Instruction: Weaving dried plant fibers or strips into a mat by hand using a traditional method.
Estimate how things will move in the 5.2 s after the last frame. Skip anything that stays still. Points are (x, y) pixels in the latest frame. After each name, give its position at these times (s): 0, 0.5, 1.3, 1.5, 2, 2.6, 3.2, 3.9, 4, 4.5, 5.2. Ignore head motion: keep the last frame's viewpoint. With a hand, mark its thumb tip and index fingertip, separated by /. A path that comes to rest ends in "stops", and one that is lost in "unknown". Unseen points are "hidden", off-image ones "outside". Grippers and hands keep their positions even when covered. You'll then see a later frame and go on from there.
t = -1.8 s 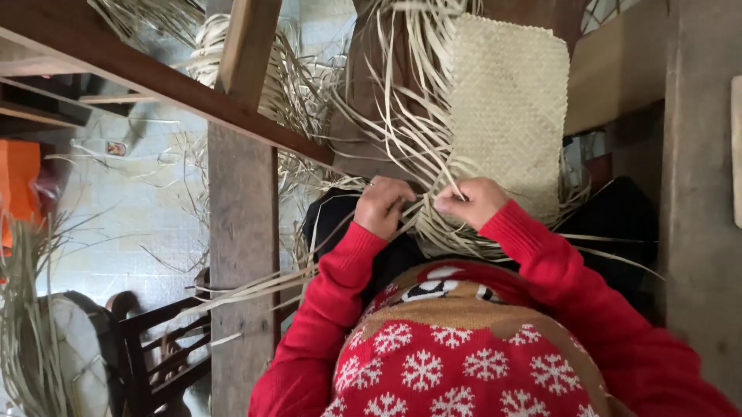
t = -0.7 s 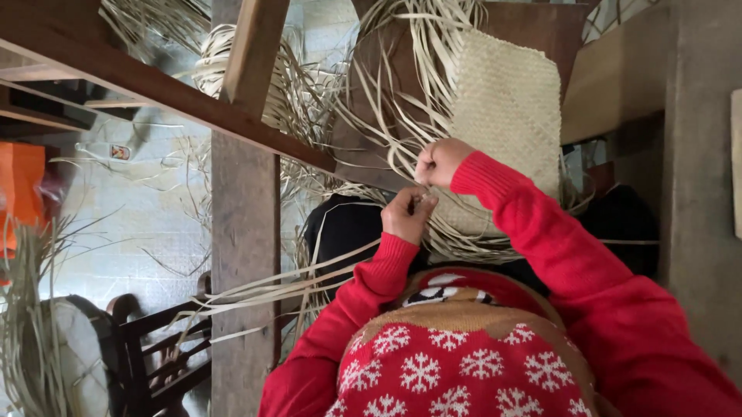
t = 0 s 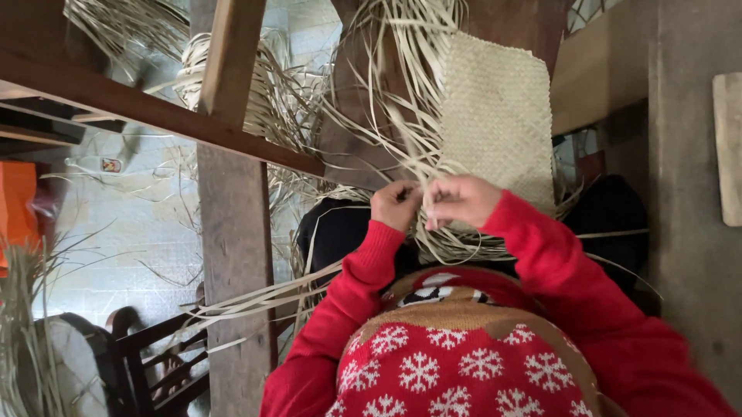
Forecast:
left hand: (422, 189)/(418, 186) (421, 186)/(420, 186) (425, 183)/(418, 187) (419, 178)/(421, 176) (420, 179)/(419, 175) (433, 179)/(429, 187) (439, 184)/(431, 180) (432, 174)/(429, 170) (454, 182)/(440, 172) (437, 174)/(431, 166) (434, 162)/(434, 168)
right hand: (427, 212)/(426, 211) (425, 189)/(435, 191) (418, 139)/(415, 131) (434, 198)/(436, 194) (431, 194)/(437, 190) (416, 178)/(430, 161) (403, 145)/(410, 135) (431, 188)/(447, 166) (431, 176)/(440, 166) (430, 162)/(441, 151) (450, 196)/(450, 193)

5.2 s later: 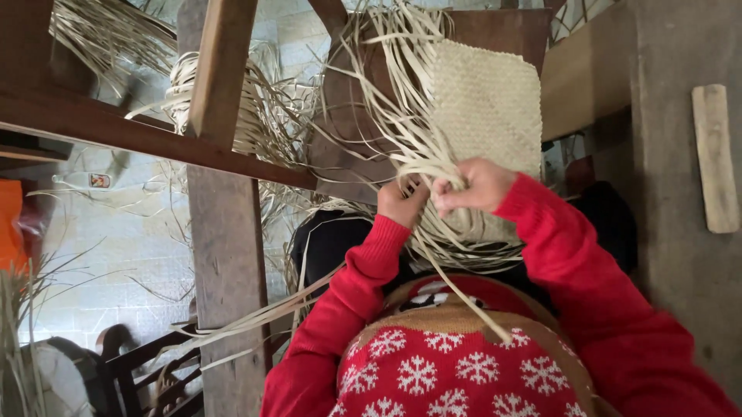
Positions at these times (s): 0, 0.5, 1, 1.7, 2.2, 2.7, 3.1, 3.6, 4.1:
left hand: (425, 173)/(425, 179) (439, 191)/(424, 181) (434, 188)/(424, 178) (437, 179)/(429, 170) (429, 174)/(424, 170) (439, 180)/(426, 166) (449, 177)/(428, 162) (436, 171)/(426, 175) (424, 160)/(414, 158)
right hand: (441, 208)/(441, 205) (421, 173)/(429, 165) (422, 178)/(431, 158) (441, 197)/(447, 196) (438, 180)/(442, 165) (427, 179)/(432, 158) (406, 161)/(417, 152) (444, 187)/(446, 180) (445, 216)/(445, 182)

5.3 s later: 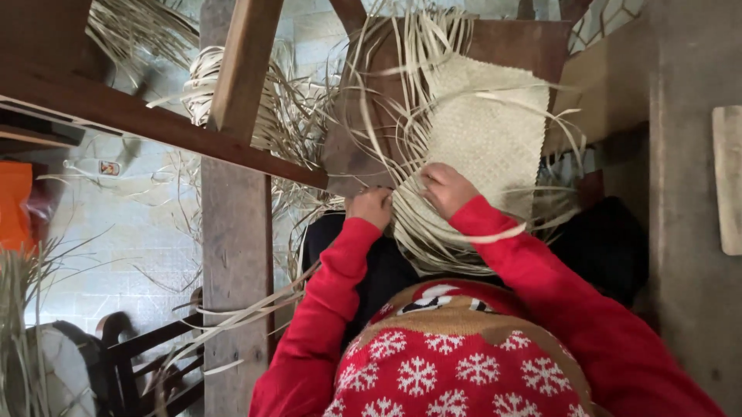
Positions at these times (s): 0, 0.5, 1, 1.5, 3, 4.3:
woven palm mat with loose strips: (479, 148) (475, 150) (476, 150) (475, 154) (475, 164) (482, 152)
left hand: (390, 197)/(393, 195) (361, 227)/(360, 213) (403, 197)/(389, 191) (418, 164)/(420, 153) (252, 262)/(258, 250) (386, 197)/(381, 196)
right hand: (419, 191)/(421, 179) (424, 182)/(419, 176) (423, 159)/(427, 157) (425, 167)/(422, 161) (417, 179)/(421, 176) (433, 161)/(438, 147)

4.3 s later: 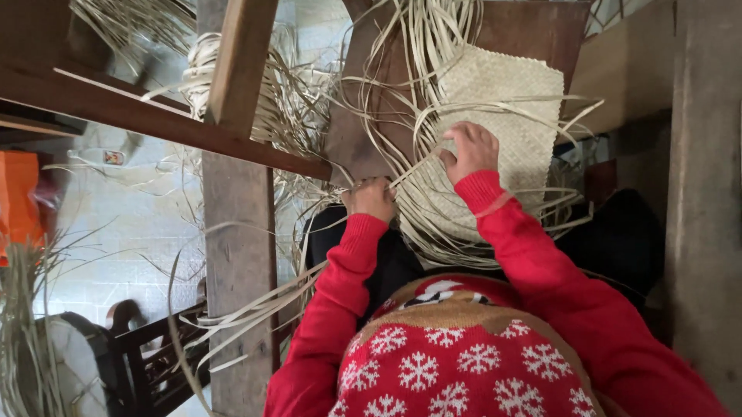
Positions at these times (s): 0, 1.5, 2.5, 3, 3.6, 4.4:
woven palm mat with loose strips: (493, 144) (481, 154) (502, 145) (488, 157) (488, 167) (497, 167)
left hand: (392, 190)/(387, 189) (406, 205)/(405, 202) (411, 207)/(411, 200) (407, 209)/(406, 205) (414, 216)/(410, 216) (421, 223)/(415, 216)
right hand: (441, 153)/(447, 139) (429, 176)/(447, 150) (445, 266)/(446, 233) (490, 185)/(500, 154) (389, 97)/(413, 103) (447, 181)/(464, 144)

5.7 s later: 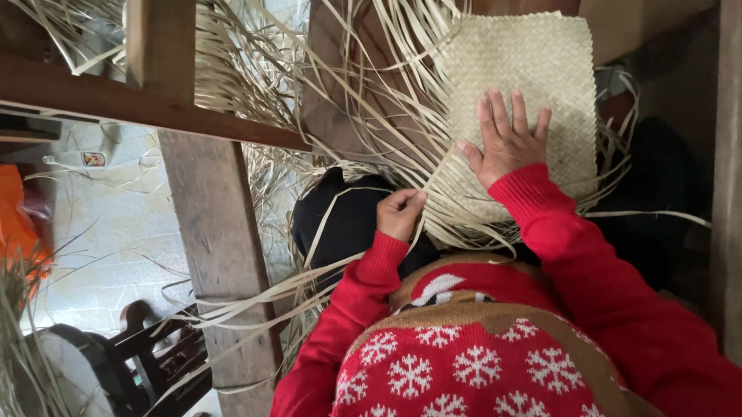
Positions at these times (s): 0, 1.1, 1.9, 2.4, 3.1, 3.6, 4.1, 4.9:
woven palm mat with loose strips: (516, 122) (508, 109) (502, 107) (503, 104) (506, 103) (504, 103) (506, 99) (501, 105)
left hand: (424, 194)/(421, 191) (421, 196)/(423, 202) (417, 191)/(421, 187) (425, 191)/(423, 186) (420, 183)/(423, 190) (420, 181)/(415, 174) (424, 178)/(420, 175) (427, 174)/(420, 186)
right hand: (462, 144)/(485, 101) (401, 179)/(411, 179) (428, 187)/(428, 181) (437, 195)/(440, 193) (402, 158)/(407, 150) (433, 204)/(455, 195) (430, 194)/(452, 182) (408, 156)/(426, 153)

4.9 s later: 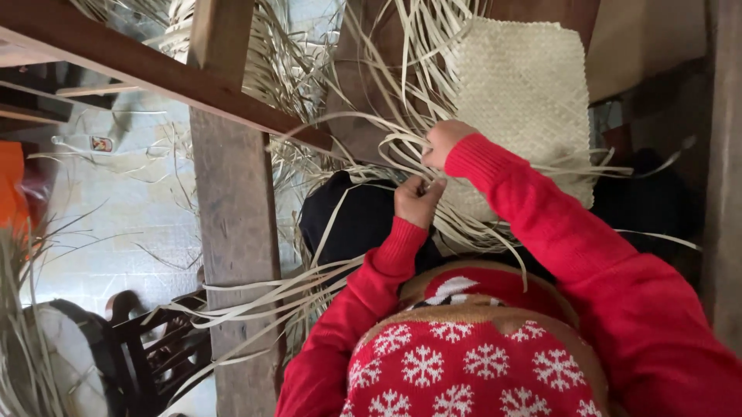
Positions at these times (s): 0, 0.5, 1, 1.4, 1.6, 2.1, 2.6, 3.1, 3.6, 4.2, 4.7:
left hand: (439, 180)/(431, 191) (430, 174)/(428, 168) (441, 176)/(438, 171) (440, 175)/(434, 167) (444, 167)/(439, 163) (438, 157)/(438, 161) (445, 167)/(442, 160) (442, 163)/(436, 158) (437, 160)/(437, 160) (436, 166)/(434, 165) (442, 170)/(438, 170)
right hand: (422, 161)/(439, 160) (434, 205)/(448, 188) (437, 166)/(443, 160) (418, 156)/(439, 136) (417, 151)/(437, 140) (443, 181)/(460, 171) (423, 151)/(444, 155) (425, 144)/(448, 138) (444, 176)/(473, 163) (436, 184)/(455, 172) (431, 144)/(451, 126)

